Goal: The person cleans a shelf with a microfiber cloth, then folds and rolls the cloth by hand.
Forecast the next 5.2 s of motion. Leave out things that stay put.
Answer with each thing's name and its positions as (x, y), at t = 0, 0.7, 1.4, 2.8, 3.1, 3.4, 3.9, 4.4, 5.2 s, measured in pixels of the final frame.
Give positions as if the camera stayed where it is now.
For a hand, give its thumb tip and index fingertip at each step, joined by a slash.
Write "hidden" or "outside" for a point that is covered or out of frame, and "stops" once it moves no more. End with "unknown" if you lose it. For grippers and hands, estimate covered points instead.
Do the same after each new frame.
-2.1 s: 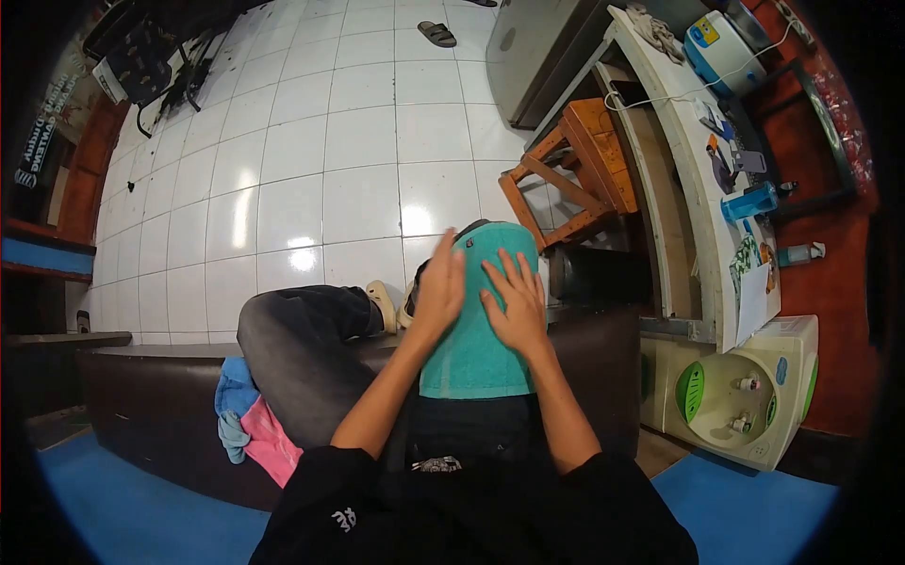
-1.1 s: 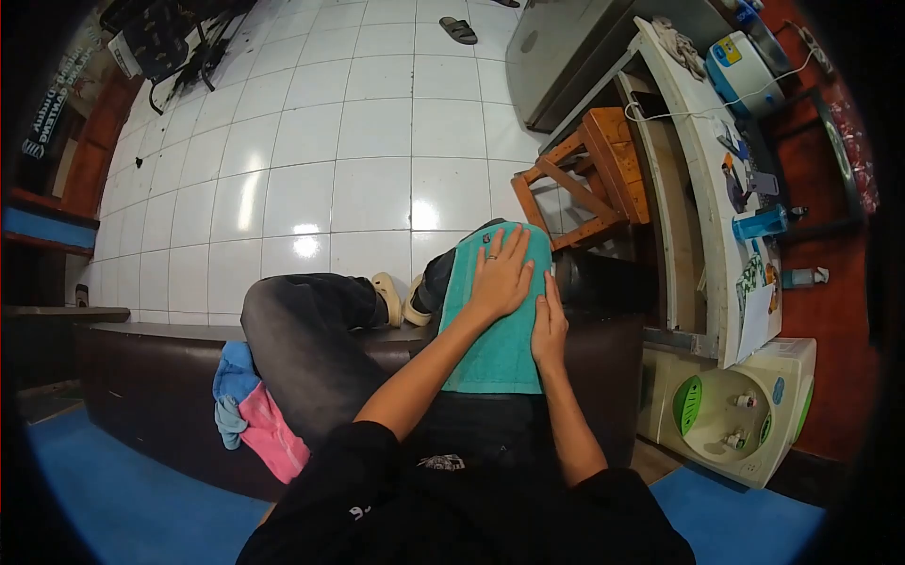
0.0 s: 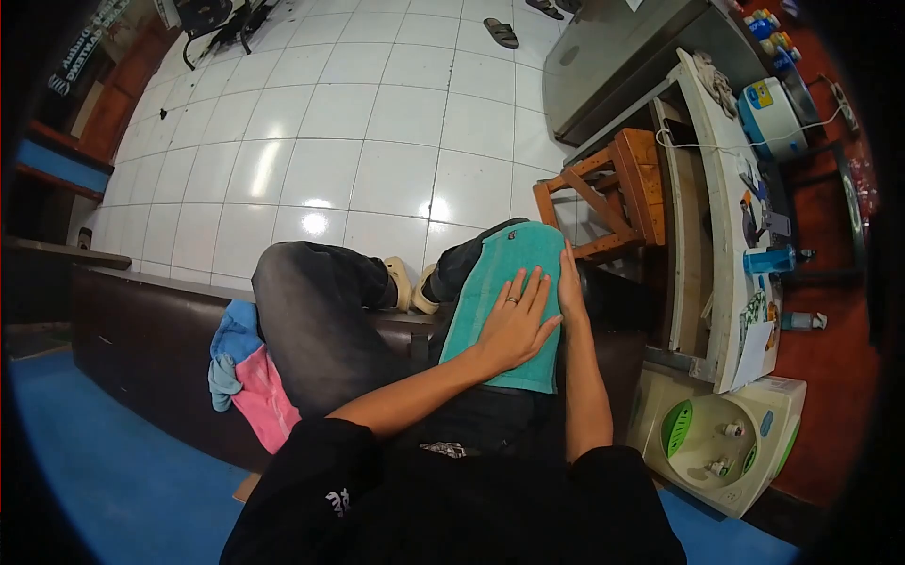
left hand: (553, 318)/(541, 275) (476, 269)/(454, 254) (538, 315)/(526, 272) (526, 314)/(529, 280) (548, 342)/(562, 312) (523, 310)/(530, 280) (502, 303)/(494, 273) (537, 348)/(550, 316) (490, 300)/(480, 275)
right hand: (562, 252)/(559, 243) (575, 267)/(581, 263) (556, 259)/(563, 238) (553, 284)/(563, 261) (568, 273)/(560, 273) (571, 290)/(581, 274) (537, 317)/(553, 290) (572, 311)/(569, 296) (559, 315)/(562, 295)

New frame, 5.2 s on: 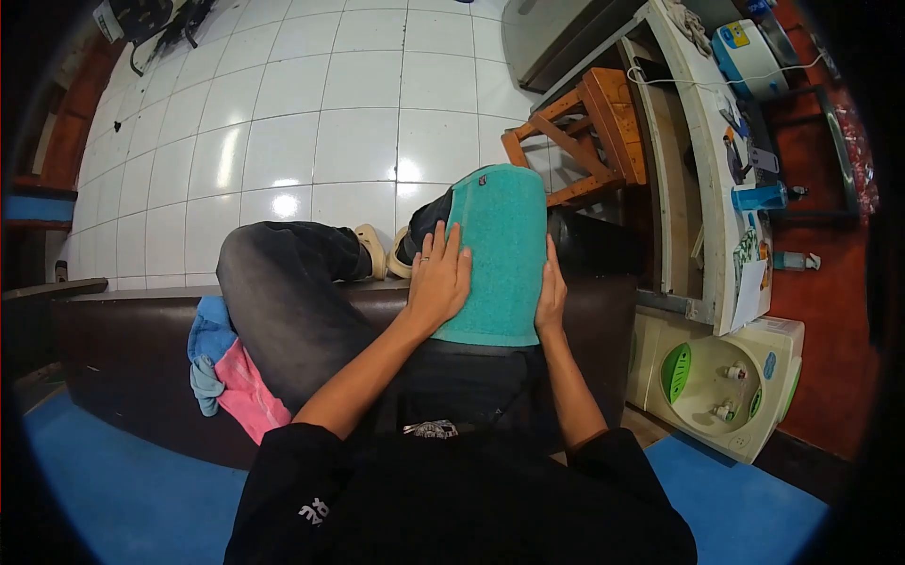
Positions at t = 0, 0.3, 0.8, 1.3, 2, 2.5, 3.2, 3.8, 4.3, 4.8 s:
teal microfiber cloth: (495, 257) (495, 257) (495, 257) (495, 257) (495, 257) (495, 257) (495, 257) (495, 257) (515, 240) (595, 121)
left hand: (466, 255)/(452, 229) (482, 266)/(465, 229) (482, 257)/(468, 221) (521, 204)/(515, 180) (504, 240)/(501, 208) (450, 245)/(433, 225) (456, 249)/(448, 225) (463, 265)/(453, 237) (469, 284)/(473, 264) (461, 152)/(507, 92)
right hand: (543, 264)/(543, 242) (526, 249)/(559, 216) (520, 166)/(542, 160) (533, 191)/(535, 177) (536, 240)/(540, 218) (549, 244)/(568, 230) (545, 252)/(557, 231) (547, 275)/(546, 262) (471, 296)/(487, 249) (712, 126)/(690, 103)

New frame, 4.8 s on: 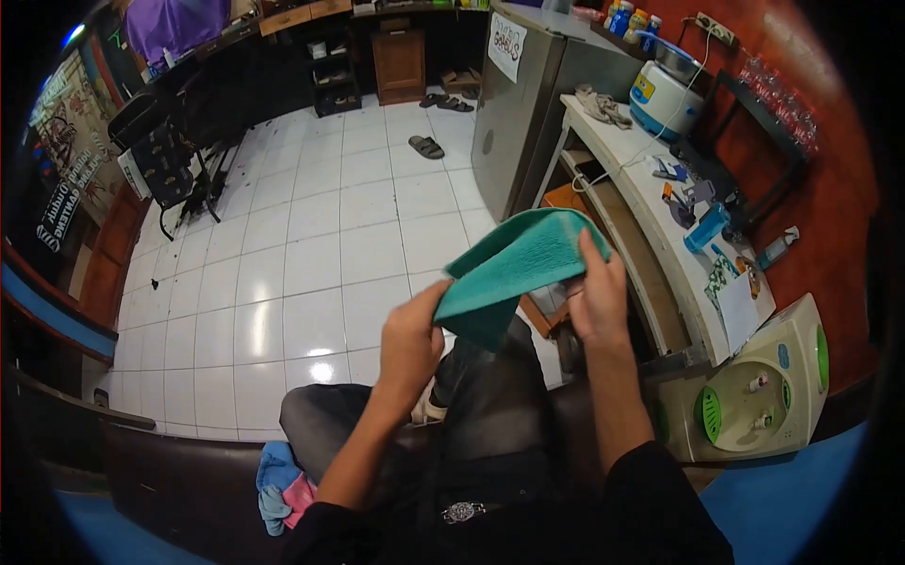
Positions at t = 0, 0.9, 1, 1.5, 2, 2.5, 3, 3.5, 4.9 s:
teal microfiber cloth: (516, 268) (498, 386) stops
left hand: (433, 321)/(447, 280) (510, 452)/(484, 393) (509, 456)/(479, 393) (509, 447)/(481, 394) (513, 336)/(500, 314) (455, 356)/(438, 340) (508, 385)/(489, 359) (509, 340)/(499, 318) (465, 370)/(445, 365)
right hand: (588, 232)/(570, 224) (502, 417)/(509, 384) (491, 395)/(507, 357) (531, 324)/(546, 304) (531, 363)/(537, 349) (514, 358)/(526, 334) (530, 314)/(526, 320) (524, 357)/(532, 339) (529, 321)/(532, 321)

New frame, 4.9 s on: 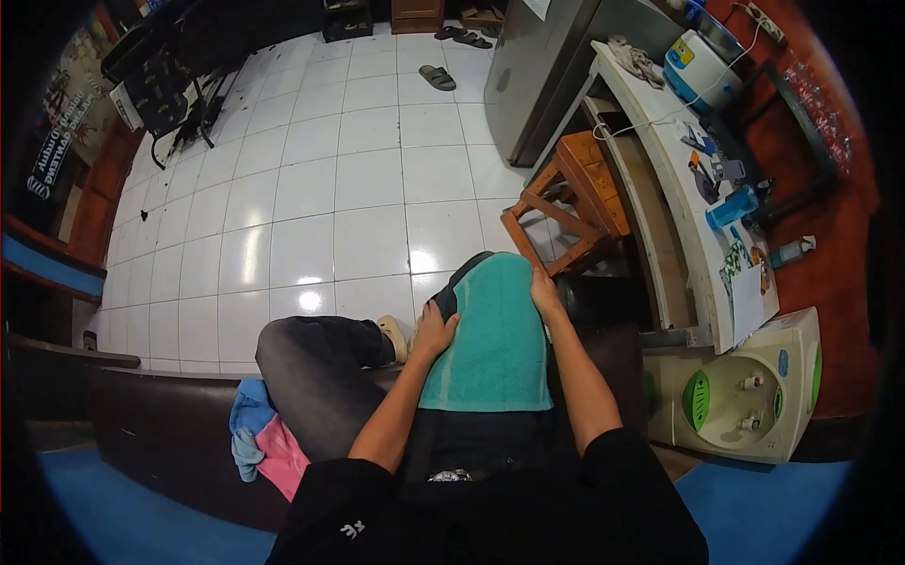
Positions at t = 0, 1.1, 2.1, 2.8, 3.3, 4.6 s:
teal microfiber cloth: (493, 336) (493, 336) (493, 336) (483, 327) (406, 294) (381, 303)
left hand: (457, 313)/(436, 304) (507, 344)/(503, 312) (483, 340)/(481, 312) (431, 351)/(428, 348) (362, 334)/(352, 329) (332, 331)/(331, 331)
right hand: (531, 267)/(535, 268) (506, 342)/(513, 315) (536, 339)/(538, 317) (540, 326)/(542, 301) (459, 316)/(451, 310) (435, 299)/(426, 293)

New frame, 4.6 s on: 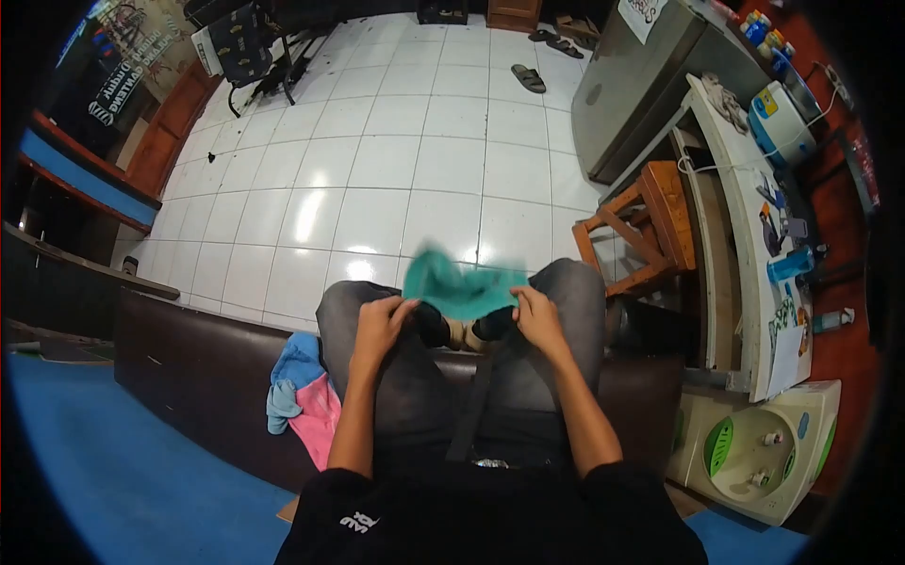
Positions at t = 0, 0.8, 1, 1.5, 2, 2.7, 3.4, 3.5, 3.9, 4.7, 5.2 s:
teal microfiber cloth: (461, 285) (463, 303) (462, 182) (461, 287) (452, 262) (460, 301) (484, 249) (494, 252) (511, 269) (467, 312) (497, 327)
left hand: (411, 302)/(408, 302) (394, 273)/(397, 266) (349, 184)/(349, 162) (386, 256)/(386, 257) (388, 277)/(394, 272) (402, 296)/(401, 291) (345, 220)/(336, 200) (368, 207)/(364, 195) (491, 282)/(489, 263) (440, 292)/(447, 265) (439, 316)/(435, 289)
right hand: (515, 292)/(506, 284) (532, 264)/(520, 253) (583, 168)/(575, 131) (527, 239)/(510, 221) (530, 291)/(515, 280) (518, 302)/(509, 300) (639, 270)/(639, 256) (621, 246)/(621, 238) (501, 307)/(516, 284) (529, 319)/(530, 292) (549, 318)/(559, 300)

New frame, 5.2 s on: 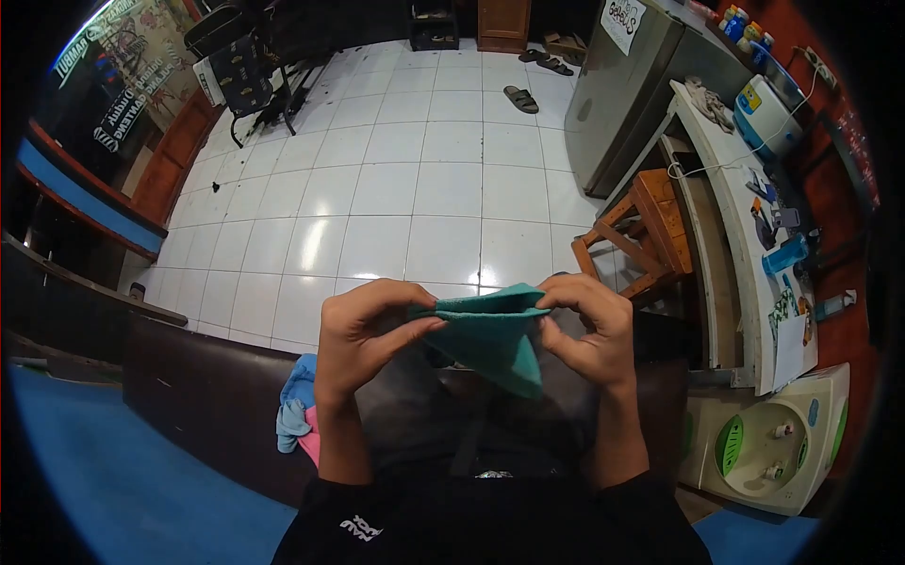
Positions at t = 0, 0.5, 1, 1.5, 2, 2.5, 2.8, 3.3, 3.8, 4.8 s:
teal microfiber cloth: (488, 331) (505, 341) (613, 371) (566, 349) (565, 351) (559, 356) (561, 352) (578, 324) (584, 324) (567, 336)
left hand: (434, 324)/(429, 298) (462, 313)/(458, 295) (545, 334)/(563, 316) (553, 334)/(529, 320) (530, 400)/(527, 389) (515, 419)/(525, 403) (522, 404)/(536, 390) (542, 344)/(556, 331) (550, 365)/(564, 347) (533, 387)/(535, 377)
right hand: (536, 321)/(545, 303) (553, 321)/(570, 311) (678, 425)/(721, 387) (628, 306)/(647, 288) (579, 375)/(601, 353) (569, 440)/(573, 421) (565, 428)/(573, 398) (605, 340)/(611, 321) (621, 343)/(622, 327) (585, 407)/(587, 397)

